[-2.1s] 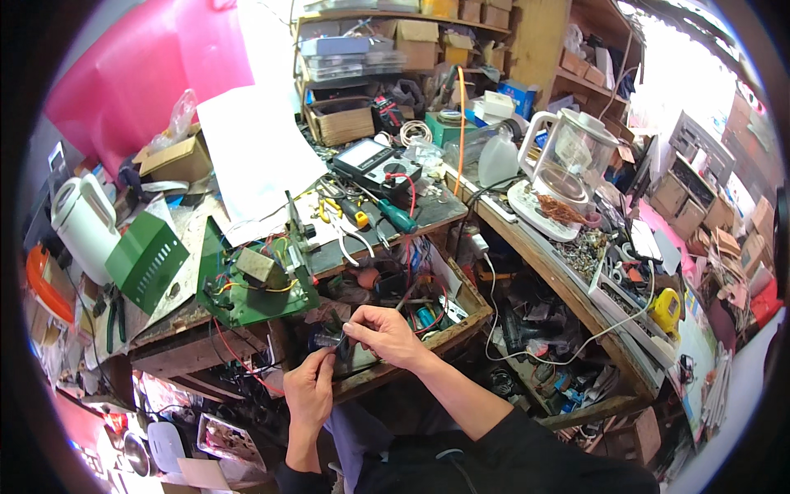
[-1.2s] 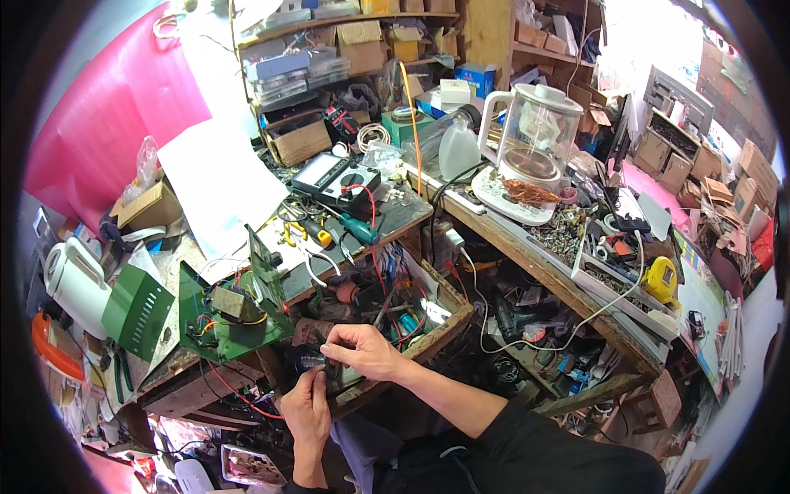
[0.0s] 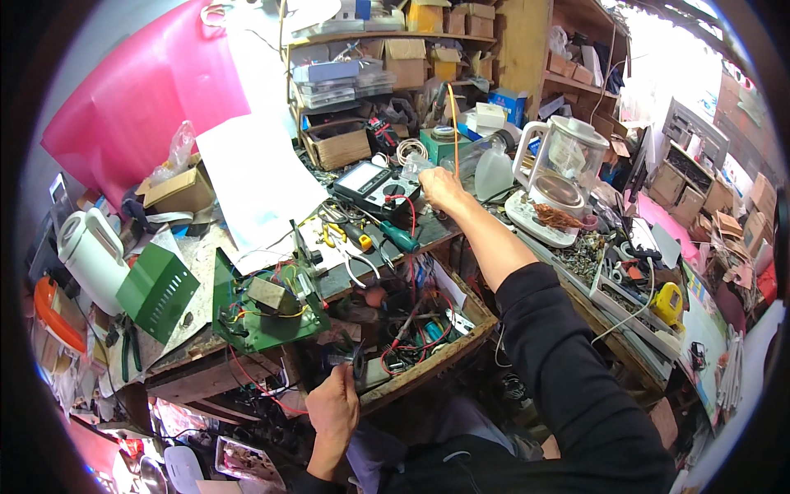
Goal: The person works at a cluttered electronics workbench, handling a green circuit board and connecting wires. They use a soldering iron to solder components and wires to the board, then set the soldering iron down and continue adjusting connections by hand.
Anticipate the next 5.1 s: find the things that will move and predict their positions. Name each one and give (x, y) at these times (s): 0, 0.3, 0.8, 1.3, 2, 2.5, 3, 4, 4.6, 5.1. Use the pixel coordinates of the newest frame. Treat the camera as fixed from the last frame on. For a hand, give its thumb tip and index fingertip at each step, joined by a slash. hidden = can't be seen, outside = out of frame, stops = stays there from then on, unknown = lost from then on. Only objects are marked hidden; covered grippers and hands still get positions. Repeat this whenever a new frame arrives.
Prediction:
soldering iron with orange cord: (438, 103) (438, 103) (438, 103) (438, 103) (438, 103) (438, 103) (438, 103) (453, 89) (444, 64) (407, 91)
small clear plastic bag: (418, 167) (416, 171) (424, 162) (428, 145) (427, 140) (425, 148) (415, 161) (411, 174) stops
right hand: (430, 188)/(428, 188) (427, 189)/(423, 183) (428, 172)/(428, 163) (428, 158)/(434, 148) (436, 150)/(443, 140) (432, 154)/(438, 144) (417, 177)/(417, 169) (432, 95)/(443, 94) (435, 59)/(457, 58) (455, 70)/(447, 62)

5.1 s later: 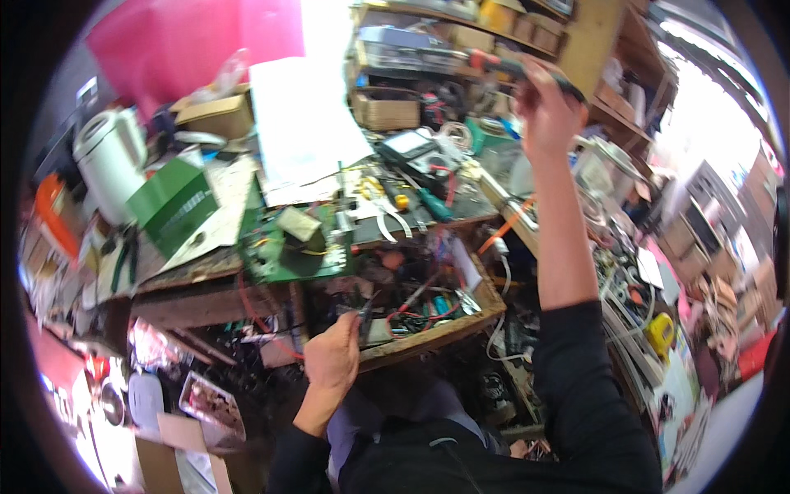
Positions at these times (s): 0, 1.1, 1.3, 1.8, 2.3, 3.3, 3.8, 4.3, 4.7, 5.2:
soldering iron with orange cord: (516, 70) (424, 289) (423, 286) (421, 288) (415, 301) (419, 294) (423, 292) (417, 294) stops
thin strand of solder wire: (364, 308) (339, 310) (301, 311) (325, 305) (335, 317) (331, 320) (353, 322) (346, 324) stops
left hand: (358, 323)/(355, 317) (333, 329)/(327, 314) (281, 320)/(289, 311) (315, 324)/(311, 308) (328, 330)/(322, 320) (325, 332)/(319, 323) (343, 331)/(339, 322) stops
right hand: (534, 70)/(527, 62) (461, 282)/(446, 279) (461, 278)/(446, 275) (456, 282)/(439, 277) (452, 295)/(436, 292) (429, 278)/(436, 292) (435, 273)/(439, 286) (430, 275)/(436, 285) stops

